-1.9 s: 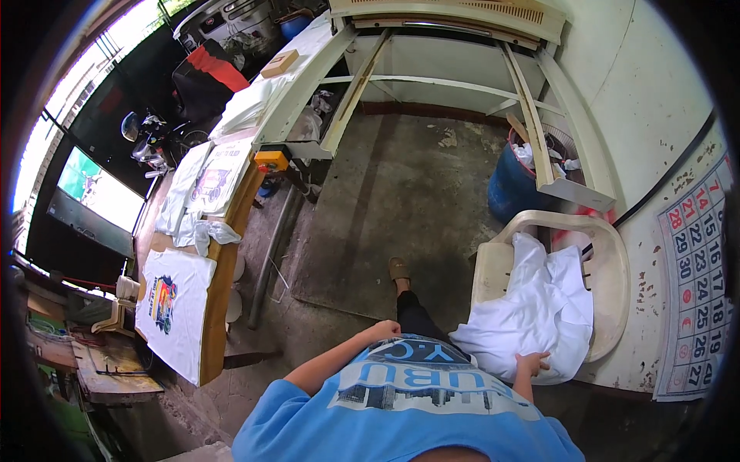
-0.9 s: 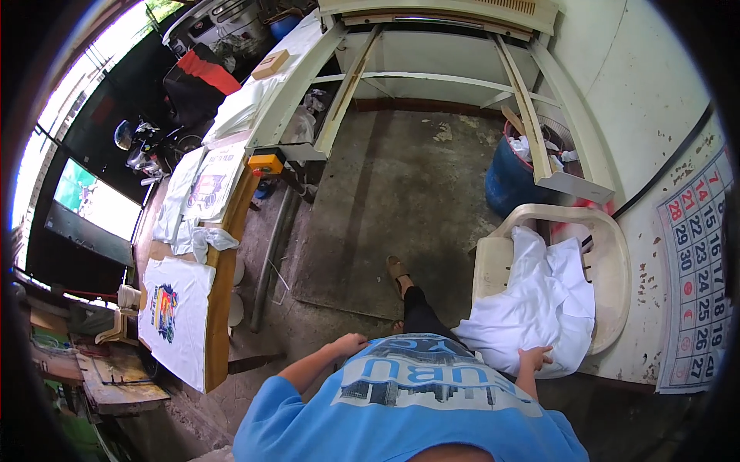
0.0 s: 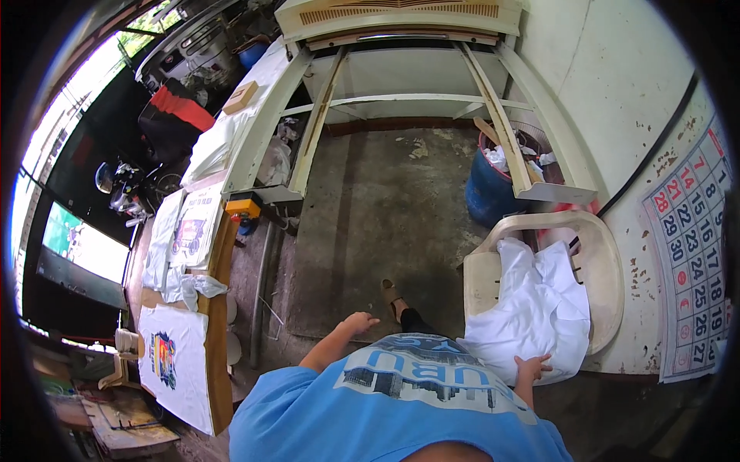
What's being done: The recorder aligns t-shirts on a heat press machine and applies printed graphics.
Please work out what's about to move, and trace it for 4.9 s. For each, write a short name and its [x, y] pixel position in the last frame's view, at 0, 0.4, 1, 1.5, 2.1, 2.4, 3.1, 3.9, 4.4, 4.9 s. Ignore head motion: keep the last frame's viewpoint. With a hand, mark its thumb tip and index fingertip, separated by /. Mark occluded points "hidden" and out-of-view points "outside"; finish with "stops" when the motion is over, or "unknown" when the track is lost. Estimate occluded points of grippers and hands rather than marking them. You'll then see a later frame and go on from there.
left hand: [380, 323]/[371, 326] [373, 350]/[368, 349] [371, 369]/[368, 365] [371, 356]/[368, 353] [375, 335]/[372, 334] [376, 347]/[374, 345] [370, 367]/[368, 369] [368, 334]/[365, 334] [372, 358]/[369, 361] [366, 375]/[364, 377]
right hand: [516, 359]/[553, 354] [516, 356]/[553, 352] [517, 355]/[554, 351] [517, 355]/[554, 353] [516, 358]/[552, 354] [516, 354]/[553, 350] [519, 355]/[554, 352] [519, 358]/[555, 354] [527, 345]/[556, 337] [520, 364]/[544, 358]

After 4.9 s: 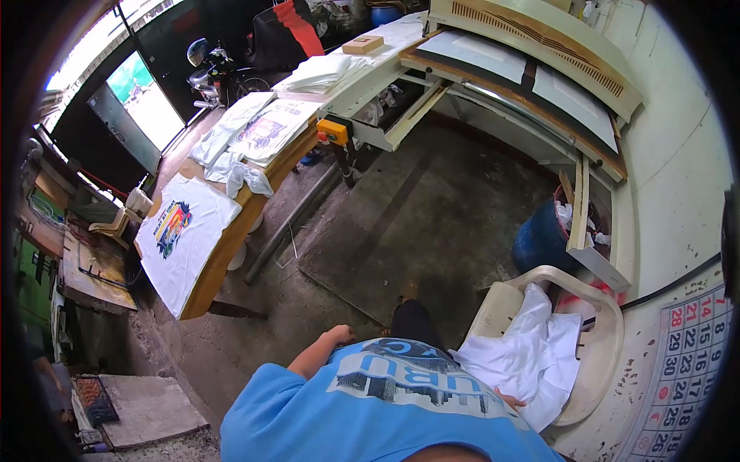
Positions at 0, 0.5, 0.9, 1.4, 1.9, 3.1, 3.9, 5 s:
white printed sleeveless shirt: [468, 58] [468, 58] [468, 58] [468, 58] [417, 47] [393, 125] [386, 116] [377, 67]
white printed sleeveless shirt: [575, 104] [575, 104] [575, 104] [575, 104] [575, 104] [559, 117] [551, 122] [514, 153]
white transfer paper sheet: [480, 51] [480, 51] [480, 51] [480, 51] [480, 51] [480, 51] [480, 51] [366, 74]
white transfer paper sheet: [578, 98] [578, 98] [578, 98] [578, 98] [578, 98] [578, 98] [578, 98] [505, 128]
left hand: [354, 338]/[351, 340] [364, 319]/[361, 320] [454, 242]/[453, 243] [365, 96]/[364, 98] [368, 92]/[367, 93] [261, 153]/[259, 155] [319, 125]/[319, 126] [341, 118]/[342, 119]
right hand: [489, 403]/[512, 410] [487, 387]/[502, 394] [501, 343]/[510, 350] [459, 293]/[462, 296] [392, 335]/[396, 341] [527, 157]/[535, 164] [524, 146]/[526, 148] [476, 149]/[483, 149]

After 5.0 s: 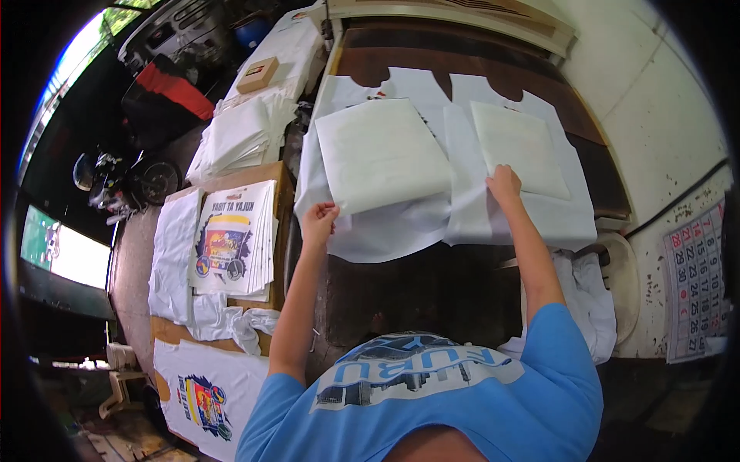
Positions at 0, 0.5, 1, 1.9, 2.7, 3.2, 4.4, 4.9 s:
white printed sleeveless shirt: [520, 185] [520, 185] [520, 185] [520, 185] [520, 185] [520, 185] [520, 185] [518, 169]
white transfer paper sheet: [382, 156] [360, 193] [340, 140] [266, 211] [212, 82] [237, 126] [248, 129] [248, 129]
white transfer paper sheet: [518, 148] [449, 171] [387, 193] [252, 212] [208, 83] [235, 125] [248, 129] [248, 129]
left hand: [338, 207]/[335, 206] [351, 260]/[349, 254] [345, 242]/[346, 250] [242, 260]/[243, 267] [242, 336]/[233, 359] [247, 339]/[235, 364] [246, 298]/[246, 294] [439, 247]/[438, 242]
right hand: [494, 178]/[499, 175] [411, 209]/[412, 206] [365, 262]/[363, 258] [290, 223]/[292, 217] [214, 85]/[217, 80] [250, 144]/[256, 146] [295, 208]/[295, 206] [586, 227]/[590, 224]

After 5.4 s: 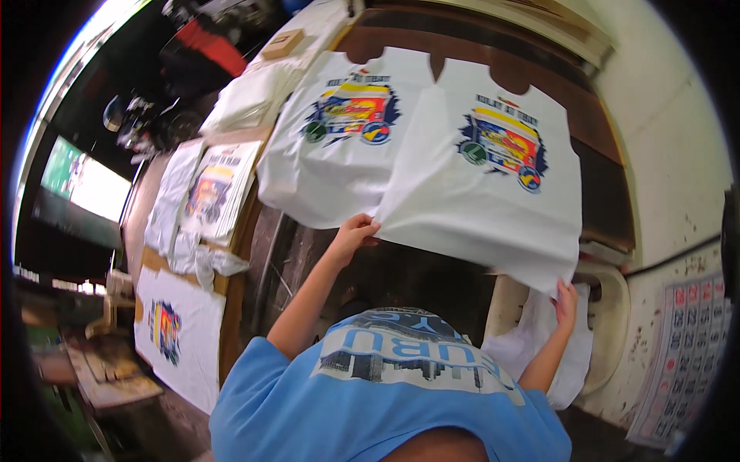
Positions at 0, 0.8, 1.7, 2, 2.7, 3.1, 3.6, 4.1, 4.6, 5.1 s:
white printed sleeveless shirt: [345, 129] [345, 129] [355, 212] [359, 240] [367, 249] hidden hidden hidden [208, 379] [184, 373]
white printed sleeveless shirt: [491, 171] [433, 26] [367, 142] [361, 146] [357, 156] [360, 161] [307, 218] [239, 360] [186, 382] [186, 413]
left hand: [379, 225]/[379, 227] [202, 57]/[209, 50] [282, 209]/[288, 209] [262, 215]/[266, 216] [258, 231]/[262, 231] [252, 236]/[255, 236] [225, 335]/[227, 335] [201, 455]/[198, 450] outside outside
right hand: [566, 283]/[564, 279] [624, 112]/[617, 98] [444, 197]/[443, 200] [469, 201]/[465, 200] [472, 223]/[478, 226] [475, 219]/[478, 225] [411, 239]/[412, 240] [246, 194]/[248, 198] [148, 220]/[147, 224] [137, 256]/[137, 258]

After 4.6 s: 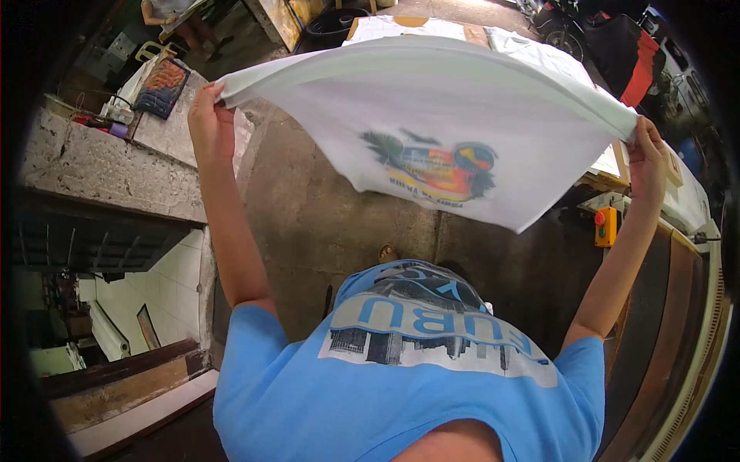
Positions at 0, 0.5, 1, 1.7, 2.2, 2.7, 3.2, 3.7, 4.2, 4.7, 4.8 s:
white printed sleeveless shirt: [430, 144] [392, 82] [364, 44] hidden hidden hidden hidden hidden hidden hidden hidden
white printed sleeveless shirt: [430, 115] [378, 111] [384, 57] outside [403, 56] [406, 65] [408, 76] [415, 83] stops
left hand: [215, 87]/[219, 82] [182, 110]/[179, 108] [219, 1]/outside outside [312, 98]/[312, 95] [313, 116]/[316, 115] [319, 142]/[322, 141] [344, 150]/[347, 154] [393, 209]/[392, 208] [403, 309]/[399, 306] [405, 317]/[401, 315]
right hand: [645, 125]/[638, 119] [633, 116]/[627, 110] [619, 23]/[614, 12] outside [513, 113]/[513, 115] [504, 131]/[503, 137] [499, 151]/[501, 156] [449, 237]/[453, 237] [394, 304]/[393, 305] [370, 400]/[369, 399] [378, 417]/[377, 416]

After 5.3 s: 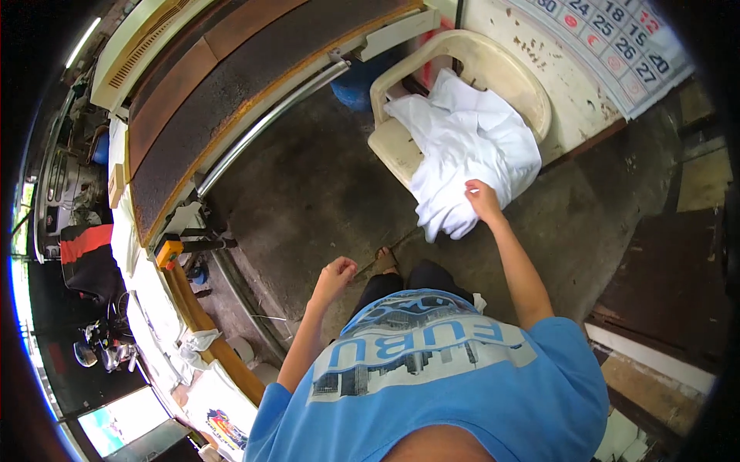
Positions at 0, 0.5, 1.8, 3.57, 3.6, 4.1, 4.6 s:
plain white shirt: [468, 152] [469, 149] [373, 206] [219, 280] [215, 282] [235, 244] [227, 215]
left hand: [351, 268]/[352, 268] [357, 261]/[356, 260] [355, 299]/[354, 282] [149, 335]/[147, 317] [148, 336]/[146, 319] [212, 298]/[204, 282] [188, 295]/[189, 272]
right hand: [466, 188]/[467, 183] [484, 158]/[493, 153] [331, 101]/[318, 96] [163, 222]/[158, 231] [161, 224]/[156, 233] [144, 125]/[121, 143] [222, 50]/[210, 60]

